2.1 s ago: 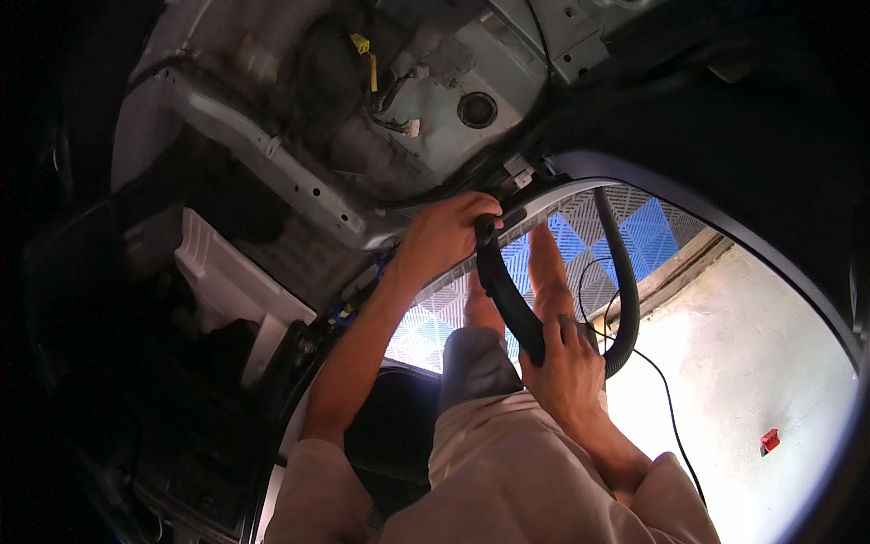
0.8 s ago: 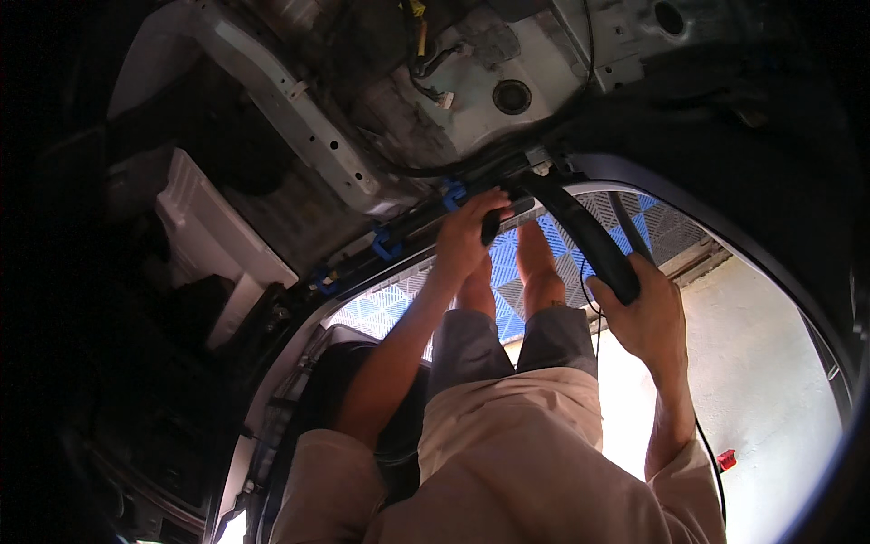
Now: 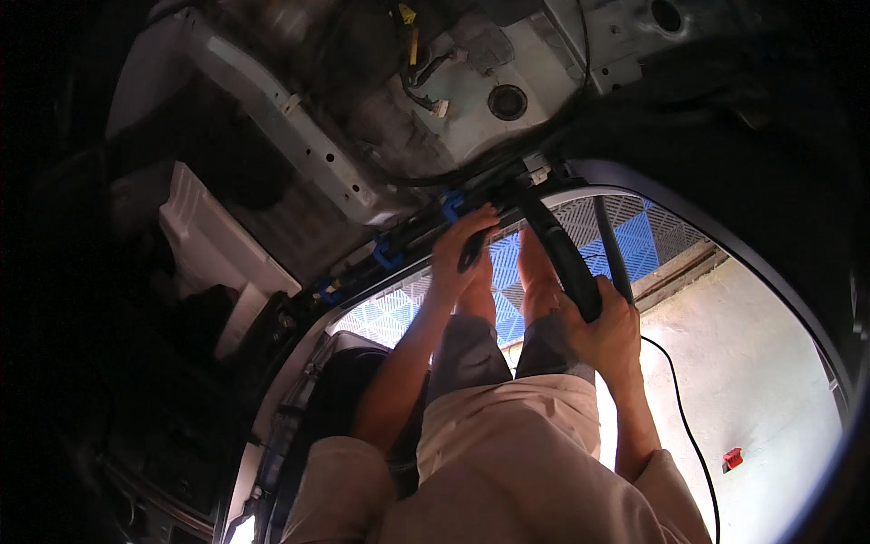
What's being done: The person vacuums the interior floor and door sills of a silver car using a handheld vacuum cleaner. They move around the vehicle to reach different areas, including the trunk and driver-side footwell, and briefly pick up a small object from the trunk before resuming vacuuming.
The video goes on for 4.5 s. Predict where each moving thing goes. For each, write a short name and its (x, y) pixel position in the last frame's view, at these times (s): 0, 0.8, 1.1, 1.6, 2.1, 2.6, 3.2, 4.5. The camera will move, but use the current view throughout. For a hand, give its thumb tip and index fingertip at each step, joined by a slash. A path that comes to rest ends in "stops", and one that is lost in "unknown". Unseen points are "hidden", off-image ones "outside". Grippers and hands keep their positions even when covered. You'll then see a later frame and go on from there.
black vacuum hose with nozzle: (564, 261) (555, 258) (551, 265) (569, 240) (524, 263) (559, 248) (564, 253) (503, 271)
small black detailing brush: (473, 248) (445, 226) (431, 242) (424, 229) (405, 259) (467, 243) (485, 208) (412, 272)
left hand: (485, 239)/(492, 220) (469, 213)/(466, 200) (459, 221)/(460, 210) (456, 210)/(453, 200) (431, 233)/(426, 226) (485, 221)/(481, 208) (499, 196)/(498, 180) (430, 244)/(427, 239)
right hand: (564, 298)/(585, 296) (560, 292)/(583, 290) (560, 300)/(582, 298) (569, 274)/(588, 273) (538, 291)/(559, 280) (563, 286)/(583, 284) (559, 292)/(584, 290) (507, 309)/(532, 300)

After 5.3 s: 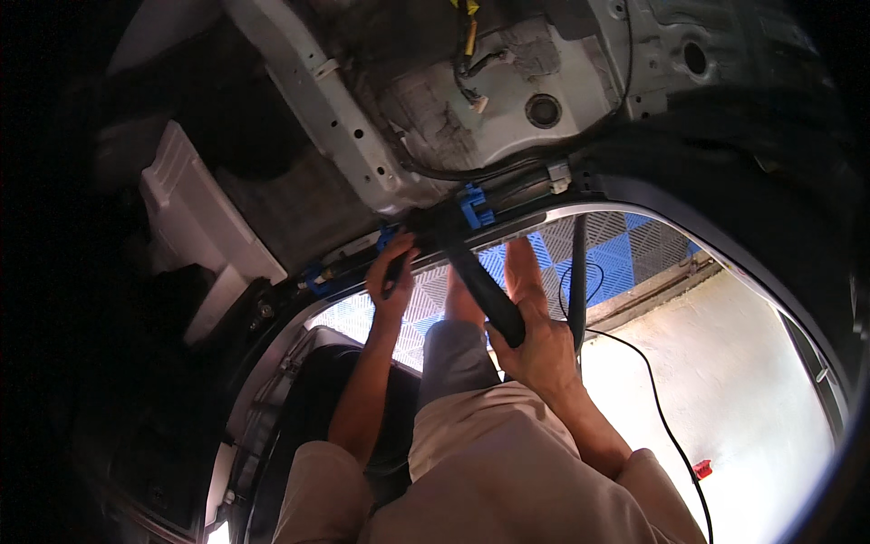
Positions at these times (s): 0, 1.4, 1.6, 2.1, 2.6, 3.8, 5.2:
black vacuum hose with nozzle: (487, 295) (583, 179) (593, 191) (616, 153) (608, 135) (601, 152) (441, 8)
small black detailing brush: (394, 269) (479, 128) (505, 129) (505, 103) (497, 129) (628, 25) (273, 75)
left hand: (413, 251)/(410, 242) (508, 107)/(508, 101) (532, 101)/(531, 96) (535, 81)/(532, 76) (520, 102)/(515, 97) (587, 35)/(597, 11) (280, 80)/(278, 82)
right hand: (498, 327)/(522, 319) (574, 227)/(587, 226) (582, 234)/(594, 232) (599, 185)/(603, 185) (595, 167)/(590, 172) (586, 223)/(579, 219) (427, 19)/(465, 4)

